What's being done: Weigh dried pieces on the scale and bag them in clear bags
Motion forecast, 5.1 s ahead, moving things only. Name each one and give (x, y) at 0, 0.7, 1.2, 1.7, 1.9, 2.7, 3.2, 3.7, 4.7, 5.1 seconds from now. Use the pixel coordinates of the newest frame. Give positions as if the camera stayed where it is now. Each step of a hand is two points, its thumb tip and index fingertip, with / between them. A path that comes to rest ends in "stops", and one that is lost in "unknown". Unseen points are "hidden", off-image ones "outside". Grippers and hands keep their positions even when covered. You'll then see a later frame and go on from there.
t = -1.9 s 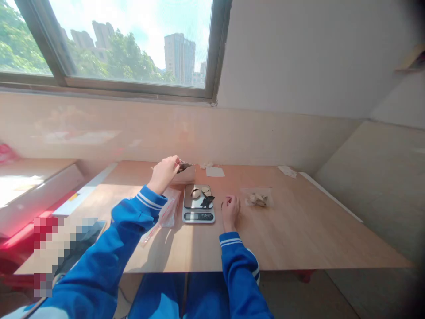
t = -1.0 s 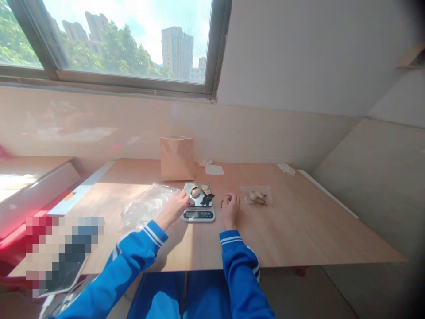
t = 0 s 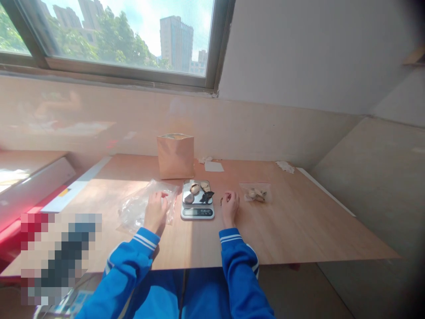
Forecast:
clear zip bag: hidden (161, 203) (161, 201) (157, 205) (158, 206) (168, 191) (165, 193) (165, 193) (160, 193) (165, 194)
dark dried slice: (207, 197) (207, 197) (207, 197) (207, 197) (207, 197) (206, 196) (208, 199) (196, 182) (162, 189) (165, 194)
left hand: (165, 199)/(167, 197) (161, 213)/(160, 211) (167, 215)/(164, 220) (169, 218)/(172, 225) (171, 221)/(172, 233) (167, 194)/(167, 206) (168, 201)/(170, 211) (168, 200)/(170, 210) (151, 193)/(157, 200) (158, 194)/(162, 205)
right hand: (228, 195)/(225, 195) (228, 195)/(226, 195) (188, 211)/(187, 212) (171, 219)/(170, 222) (174, 217)/(173, 224) (205, 201)/(203, 191) (210, 201)/(206, 197) (197, 188)/(197, 184) (190, 199)/(184, 192) (187, 199)/(183, 198)

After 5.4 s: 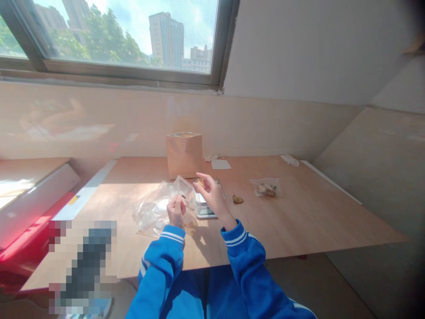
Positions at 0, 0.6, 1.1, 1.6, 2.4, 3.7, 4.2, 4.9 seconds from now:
clear zip bag: (183, 196) (185, 199) (185, 198) (183, 199) (181, 199) (201, 202) (210, 212) (212, 217)
grey-brown dried slice: (200, 183) (188, 202) (187, 202) (184, 202) hidden hidden hidden hidden
round tan dried slice: (207, 189) (206, 190) (199, 192) (196, 195) (182, 194) hidden hidden hidden
left hand: (180, 196)/(183, 208) (178, 195)/(181, 208) (176, 196)/(179, 208) (173, 197)/(176, 209) (171, 196)/(172, 206) (189, 200)/(190, 216) (195, 206)/(201, 213) (192, 208)/(191, 207)
right hand: (197, 184)/(197, 175) (205, 194)/(203, 187) (199, 195)/(191, 190) (191, 195)/(191, 191) (214, 189)/(213, 184) (214, 197)/(209, 191) (224, 203)/(214, 205) (233, 206)/(226, 206)

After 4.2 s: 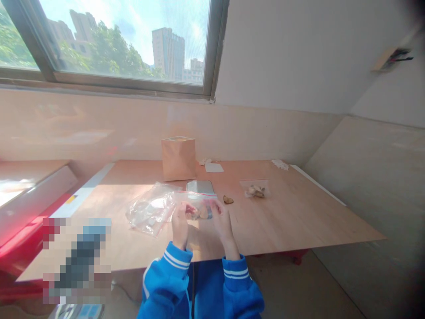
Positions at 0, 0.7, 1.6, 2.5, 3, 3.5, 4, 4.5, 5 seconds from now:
clear zip bag: (198, 208) (202, 216) (203, 222) (202, 222) (201, 223) stops
left hand: (185, 202)/(190, 209) (183, 205)/(182, 205) (183, 209)/(180, 209) (186, 210)/(185, 209) (189, 210)/(188, 209) (195, 213)/(194, 212) (195, 214)/(194, 213) (197, 214)/(196, 214) (201, 216)/(199, 215)
right hand: (211, 199)/(203, 202) (219, 203)/(214, 204) (223, 206)/(219, 207) (215, 207)/(213, 208) (213, 208)/(211, 207) (211, 210)/(210, 209) (209, 212)/(208, 211) (206, 212)/(205, 212) (204, 213)/(203, 215)

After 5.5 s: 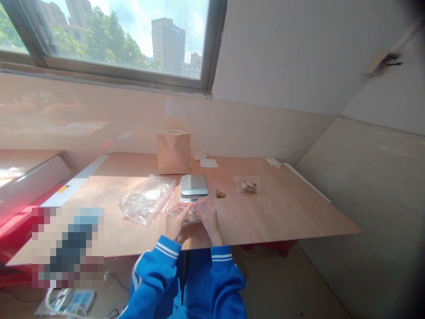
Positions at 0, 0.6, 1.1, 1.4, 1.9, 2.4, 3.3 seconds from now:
brown paper pouch with red label: (174, 152) (174, 152) (174, 152) (174, 152) (174, 152) (174, 153) (174, 173)
clear zip bag: (191, 213) (190, 211) (242, 201) (247, 194) stops
brown dried slice: (220, 193) (220, 193) (220, 193) (220, 193) (219, 193) (202, 180) hidden
left hand: (191, 206)/(190, 206) (174, 200)/(180, 207) (158, 200)/(163, 207) (167, 202)/(168, 216) (153, 171)/(138, 160) (163, 173)/(159, 167) (159, 179)/(161, 172)
right hand: (195, 205)/(193, 207) (210, 197)/(202, 202) (261, 188)/(255, 194) (252, 190)/(260, 186) (221, 197)/(216, 189) (204, 184)/(198, 179) (182, 185)/(177, 170)

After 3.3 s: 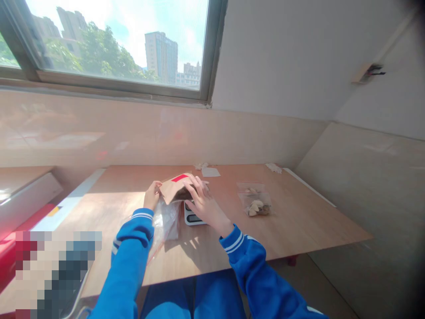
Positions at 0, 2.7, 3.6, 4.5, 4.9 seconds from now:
handful of pale dried slices: hidden (186, 200) (183, 209) (185, 210) (199, 202)
right hand: (188, 201)/(182, 184) (189, 196)/(181, 197) (185, 213)/(181, 209) (190, 209)/(183, 211) (204, 203)/(197, 200)

